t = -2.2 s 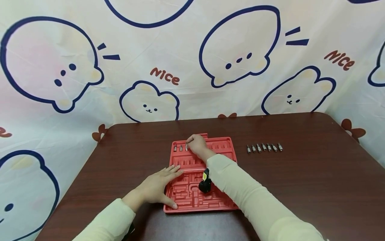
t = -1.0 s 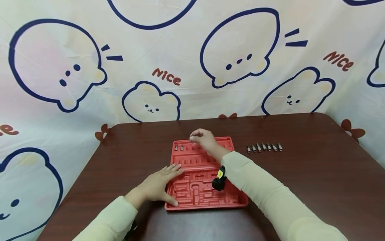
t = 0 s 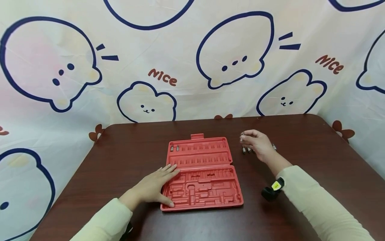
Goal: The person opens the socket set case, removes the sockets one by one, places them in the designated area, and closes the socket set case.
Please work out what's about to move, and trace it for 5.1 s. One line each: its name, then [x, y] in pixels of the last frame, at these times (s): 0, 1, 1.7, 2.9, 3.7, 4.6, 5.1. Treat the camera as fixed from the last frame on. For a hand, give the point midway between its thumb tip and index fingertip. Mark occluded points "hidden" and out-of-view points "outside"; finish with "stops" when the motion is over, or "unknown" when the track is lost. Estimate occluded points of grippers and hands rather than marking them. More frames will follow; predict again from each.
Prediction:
small metal bit socket: [241, 138] [279, 145] [278, 147] hidden [277, 147] stops
right hand: [237, 135] [275, 143] [275, 145] [257, 136] [216, 142] [179, 142] [175, 148]

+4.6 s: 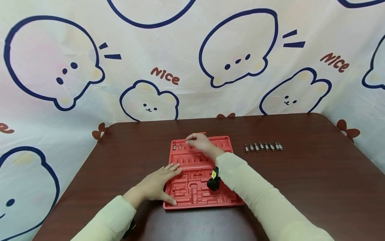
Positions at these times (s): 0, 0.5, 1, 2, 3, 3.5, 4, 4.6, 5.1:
small metal bit socket: [180, 147] [180, 147] [181, 146] [180, 146] [206, 137] [231, 138] [253, 141] [280, 140] [286, 145]
right hand: [182, 141] [177, 147] [176, 147] [175, 145] [202, 137] [225, 138] [250, 140] [275, 137] [281, 143]

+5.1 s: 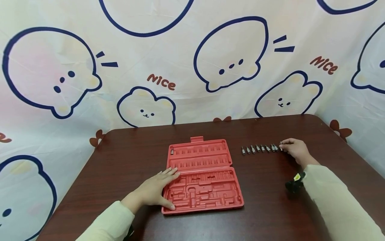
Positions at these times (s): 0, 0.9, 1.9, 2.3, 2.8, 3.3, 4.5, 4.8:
right hand: [276, 144] [277, 145] [253, 138] [227, 141] [197, 145] [179, 148] [169, 151] [169, 149]

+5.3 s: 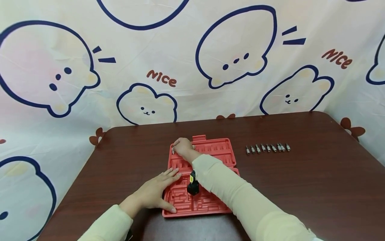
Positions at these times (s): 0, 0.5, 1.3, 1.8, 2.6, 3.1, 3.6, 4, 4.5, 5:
small metal bit socket: [173, 151] [176, 142] [204, 139] [233, 140] [284, 144] [296, 146] stops
right hand: [169, 148] [172, 140] [200, 137] [228, 138] [279, 141] [290, 142] [288, 144] [288, 145] [290, 145] [290, 142]

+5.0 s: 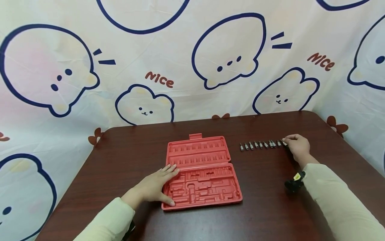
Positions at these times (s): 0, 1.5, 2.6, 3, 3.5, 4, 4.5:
red socket set case: [199, 168] [199, 168] [199, 170] [200, 173] [201, 179] stops
right hand: [280, 138] [219, 142] [222, 141] [223, 149] [226, 165] [222, 181] [222, 182]

